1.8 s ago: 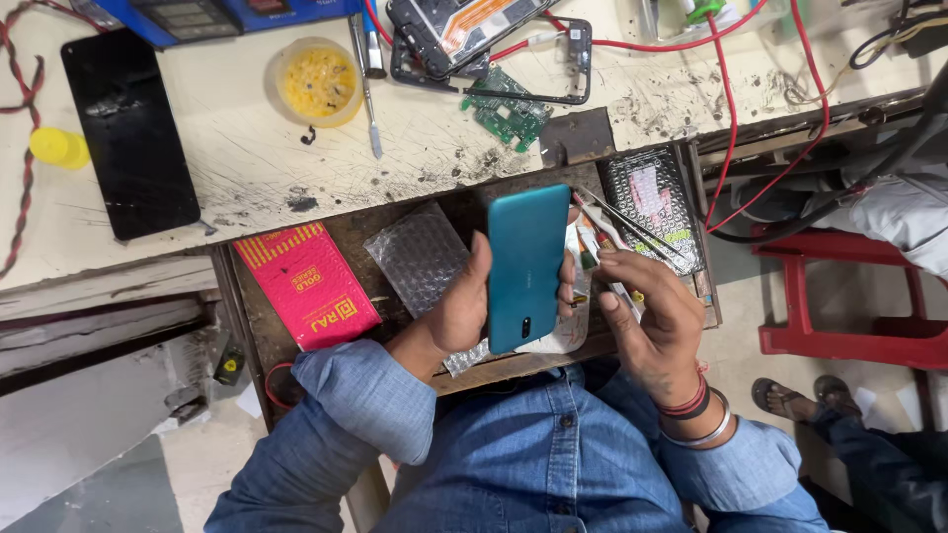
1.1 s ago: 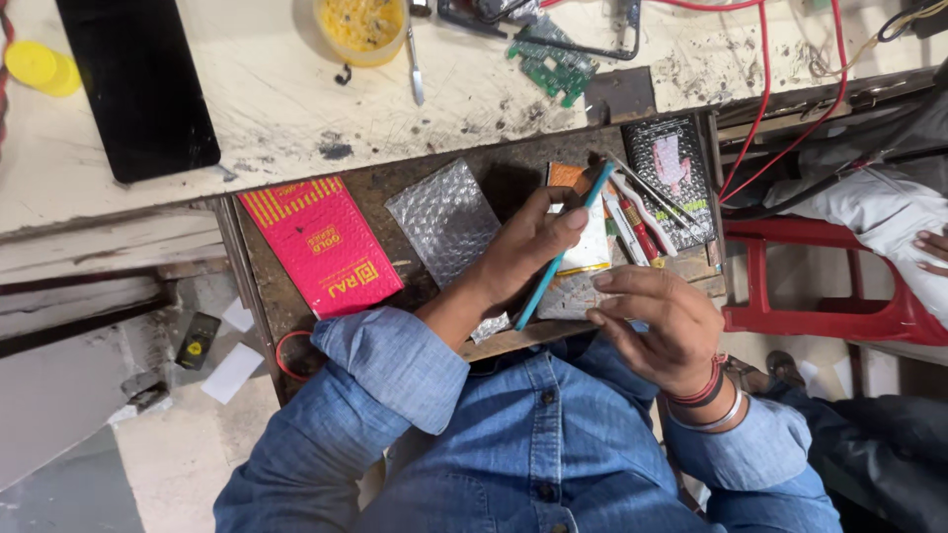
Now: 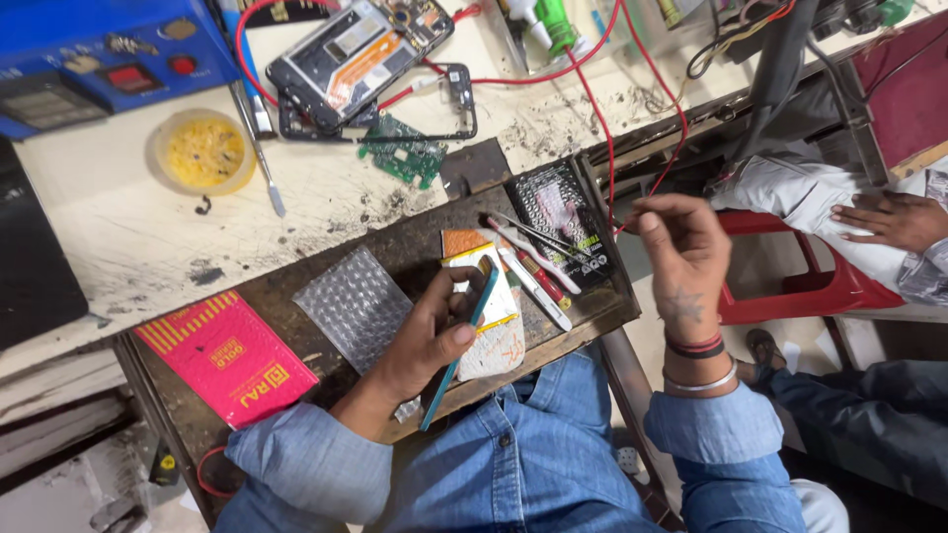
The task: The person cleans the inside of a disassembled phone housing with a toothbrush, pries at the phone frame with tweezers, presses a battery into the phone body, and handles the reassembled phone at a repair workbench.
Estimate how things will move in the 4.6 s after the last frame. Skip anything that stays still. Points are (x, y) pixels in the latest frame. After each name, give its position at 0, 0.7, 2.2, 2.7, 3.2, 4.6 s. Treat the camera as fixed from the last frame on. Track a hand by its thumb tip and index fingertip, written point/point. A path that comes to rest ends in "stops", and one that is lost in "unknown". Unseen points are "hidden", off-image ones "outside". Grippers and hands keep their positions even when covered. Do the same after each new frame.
teal smartphone: (459, 343) (451, 334) (432, 351) stops
opened phone body with exposed circuit board: (360, 59) (360, 59) (391, 329) (379, 335) (411, 332) (362, 263)
white phone battery with yellow edges: (489, 289) (489, 289) (489, 289) (464, 282) hidden (513, 236)
left hand: (471, 331)/(481, 274) (465, 336)/(431, 294) (397, 349)/(411, 313) (379, 349)/(393, 318) (388, 347)/(419, 311) (349, 278)/(377, 237)
right hand: (646, 217)/(652, 204) (565, 258)/(567, 246) (482, 291)/(505, 234) (461, 300)/(469, 237) (450, 276)/(455, 230) (533, 197)/(503, 185)

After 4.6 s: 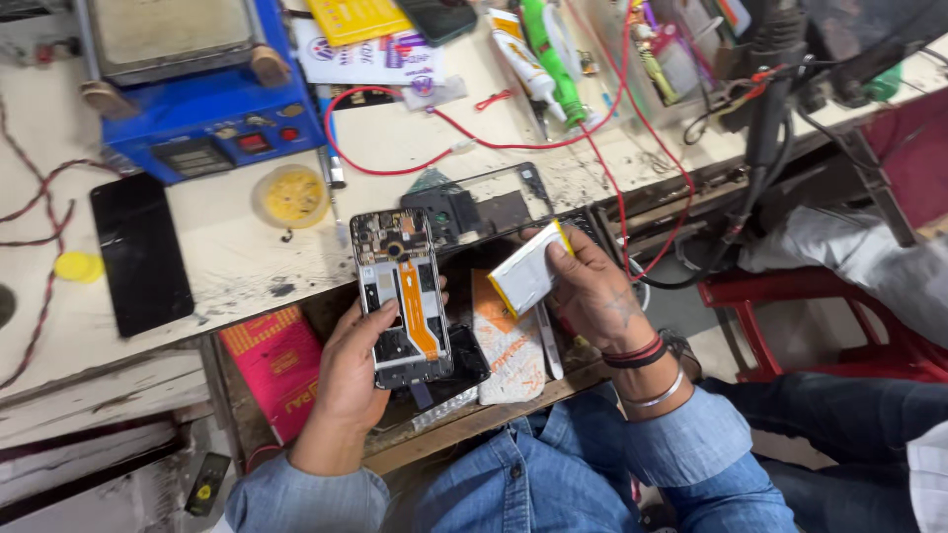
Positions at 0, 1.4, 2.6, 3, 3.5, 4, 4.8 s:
opened phone body with exposed circuit board: (401, 296) (424, 268) (478, 271) (490, 274) (485, 277) (481, 290) (486, 300)
white phone battery with yellow edges: (530, 268) (444, 177) (471, 302) (479, 308) (472, 304) (466, 321) (469, 329)
left hand: (389, 305)/(416, 273) (408, 282)/(430, 254) (441, 294)/(471, 252) (445, 298)/(480, 261) (445, 295)/(474, 261) (474, 310)/(478, 274) (479, 323)/(483, 288)
right hand: (555, 244)/(529, 233) (467, 154)/(452, 152) (501, 322)/(486, 311) (518, 323)/(490, 320) (510, 337)/(481, 313) (514, 320)/(506, 290) (492, 332)/(494, 266)

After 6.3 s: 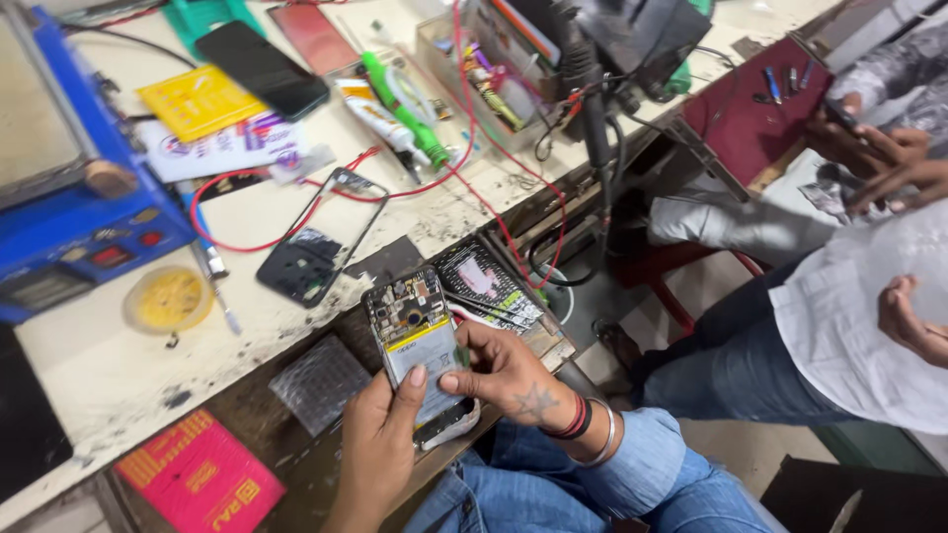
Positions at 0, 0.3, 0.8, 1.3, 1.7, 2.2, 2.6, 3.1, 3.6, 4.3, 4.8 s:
teal smartphone: hidden hidden (377, 430) (377, 433) (376, 437) (381, 443) (354, 441) (359, 443) (345, 448) (380, 350) (351, 339)
opened phone body with exposed circuit board: (422, 355) (521, 293) (705, 192) hidden hidden hidden hidden hidden hidden hidden hidden
white phone battery with yellow edges: (430, 373) (520, 318) (713, 209) hidden hidden hidden hidden hidden hidden hidden hidden
thin yellow probe wire: (515, 163) (515, 163) (515, 163) (515, 163) (515, 163) (515, 163) (536, 160) (554, 158) (562, 190) (553, 213) (521, 219)
left hand: (419, 373)/(432, 366) (418, 389)/(412, 332) (368, 448)/(359, 397) (412, 486)/(362, 404) (418, 486)/(375, 414) (429, 495)/(377, 403) (379, 487)/(353, 393) (377, 479)/(354, 390) (356, 477)/(339, 383) (405, 347)/(360, 280) (407, 346)/(303, 298)
right hand: (448, 381)/(447, 362) (539, 330)/(522, 296) (687, 289)/(663, 276) (760, 242)/(742, 248) (625, 272)/(616, 285) (537, 348)/(527, 339) (570, 242)/(568, 233) (554, 168)/(556, 162) (566, 221)/(562, 214) (555, 266)/(554, 249) (514, 329)/(513, 318)

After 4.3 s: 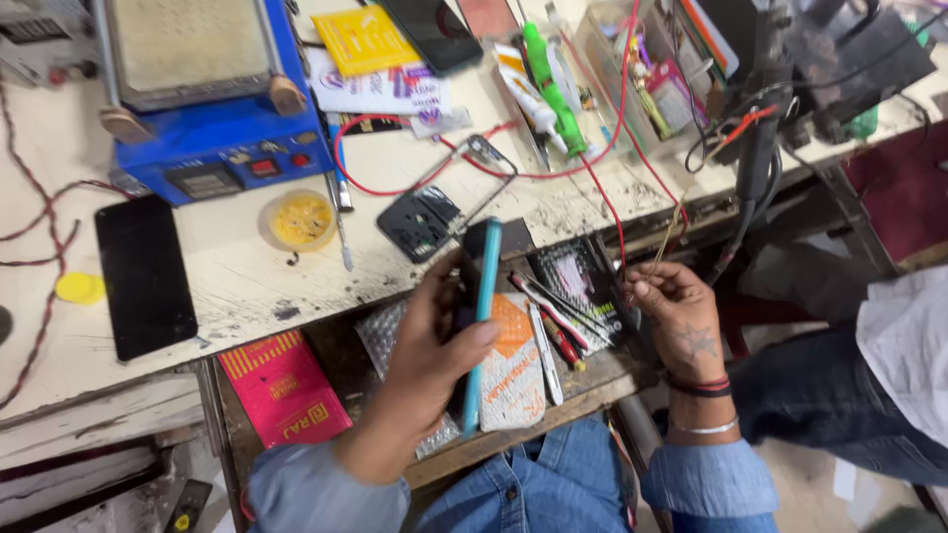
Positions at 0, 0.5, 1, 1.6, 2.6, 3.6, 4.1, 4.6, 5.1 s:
teal smartphone: (477, 323) (446, 302) (428, 304) (432, 303) (436, 305) (438, 302) (464, 310) (479, 309) (479, 307)
thin yellow probe wire: (670, 234) (655, 233) (606, 248) (614, 241) (617, 237) hidden hidden hidden hidden
left hand: (491, 325)/(458, 247) (486, 324)/(399, 249) (477, 317)/(375, 262) (487, 317)/(376, 266) (490, 318)/(383, 265) (491, 312)/(385, 264) (515, 329)/(412, 270) (512, 326)/(432, 270) (510, 325)/(436, 268)
right hand: (641, 287)/(645, 270) (586, 338)/(589, 327) (508, 351)/(516, 343) (508, 348)/(517, 340) (509, 343)/(514, 336) (611, 283)/(612, 257) (514, 348)/(512, 324) (511, 352)/(512, 322) (511, 358)/(509, 319)

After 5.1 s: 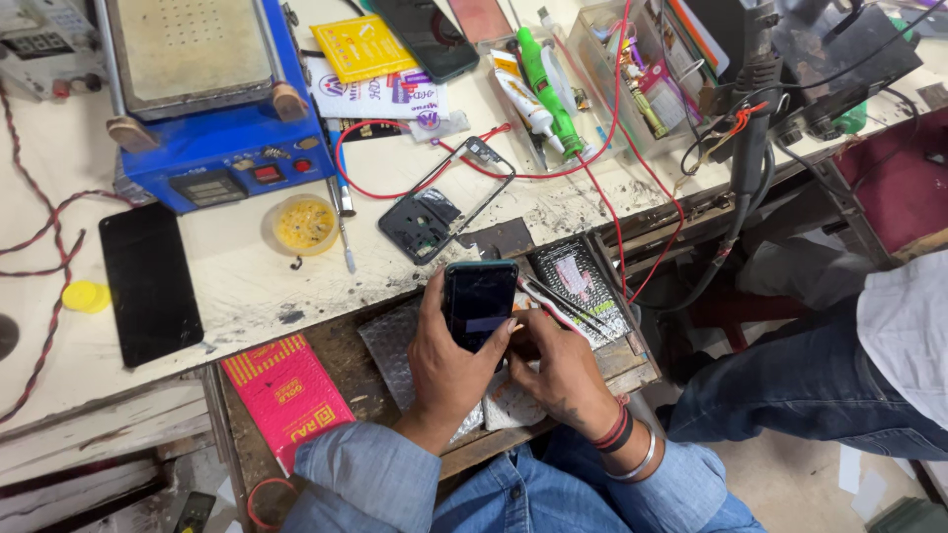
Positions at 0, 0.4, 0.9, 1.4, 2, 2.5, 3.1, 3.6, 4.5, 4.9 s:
teal smartphone: (481, 308) (480, 309) (477, 309) (470, 313) (473, 314) (480, 314) (488, 310) (484, 306) (501, 307) (508, 305)
small SIM card tray: hidden hidden hidden hidden hidden hidden hidden (535, 331) (433, 160) (407, 153)
left hand: (512, 325)/(437, 270) (511, 329)/(438, 270) (508, 328)/(433, 261) (507, 321)/(423, 259) (509, 325)/(427, 260) (511, 326)/(432, 257) (519, 327)/(438, 260) (518, 321)/(430, 257) (534, 323)/(451, 256) (539, 324)/(457, 257)
right hand: (514, 358)/(511, 319) (509, 355)/(511, 318) (506, 358)/(511, 319) (504, 354)/(503, 327) (511, 357)/(503, 333) (512, 363)/(513, 359) (517, 368)/(517, 356) (550, 335)/(547, 332) (423, 168)/(416, 159) (402, 167)/(397, 155)

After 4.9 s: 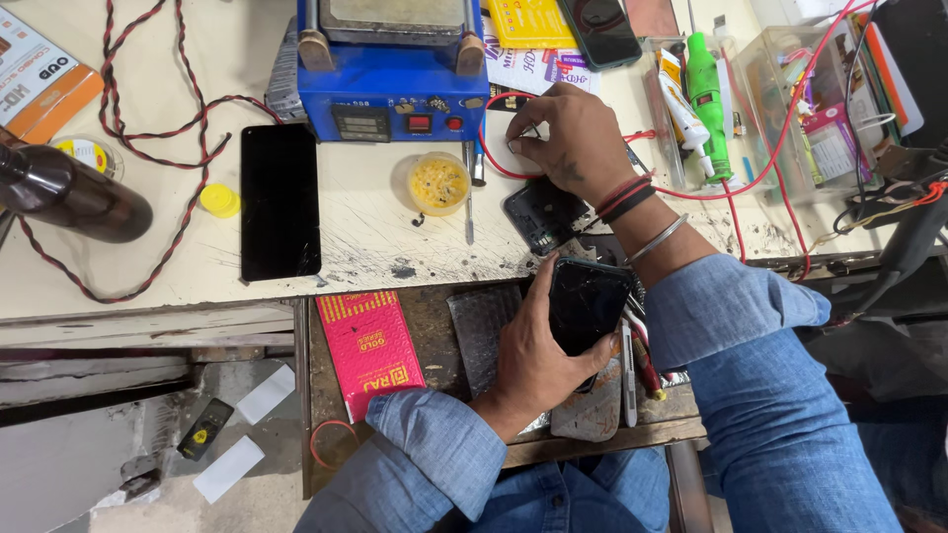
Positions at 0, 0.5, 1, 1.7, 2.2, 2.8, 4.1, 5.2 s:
teal smartphone: (587, 314) (604, 346) (603, 369) (617, 375) (618, 374) (611, 375) stops
left hand: (612, 341)/(548, 252) (623, 376)/(595, 273) (621, 356)/(631, 322) (641, 363)/(644, 330) (644, 360)/(646, 330) (620, 343)/(640, 360) (632, 349)/(645, 349) (630, 358)/(646, 356)
right hand: (514, 145)/(513, 132) (609, 180)/(606, 158) (614, 458)/(612, 449) (607, 453)/(607, 447) (609, 449)/(608, 440) (602, 428)/(589, 416) (593, 441)/(576, 426) (588, 432)/(579, 422)

